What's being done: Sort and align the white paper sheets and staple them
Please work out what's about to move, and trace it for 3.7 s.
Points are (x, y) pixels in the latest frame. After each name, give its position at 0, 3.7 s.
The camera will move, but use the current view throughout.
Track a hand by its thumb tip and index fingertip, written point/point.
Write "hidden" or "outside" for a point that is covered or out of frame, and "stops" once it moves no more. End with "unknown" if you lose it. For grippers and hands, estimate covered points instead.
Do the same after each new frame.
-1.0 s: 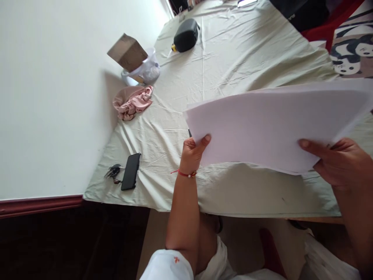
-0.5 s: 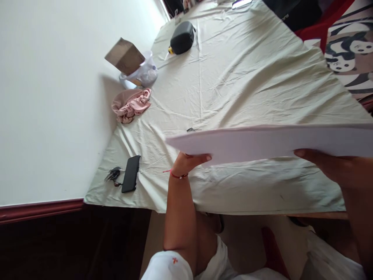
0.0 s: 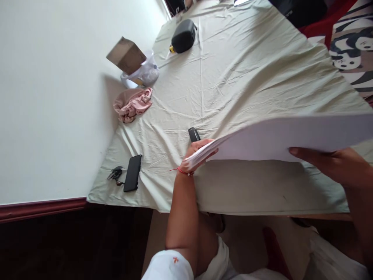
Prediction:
stack of white paper sheets: (279, 138) (253, 175)
left hand: (218, 152)/(217, 149) (194, 147)/(196, 152)

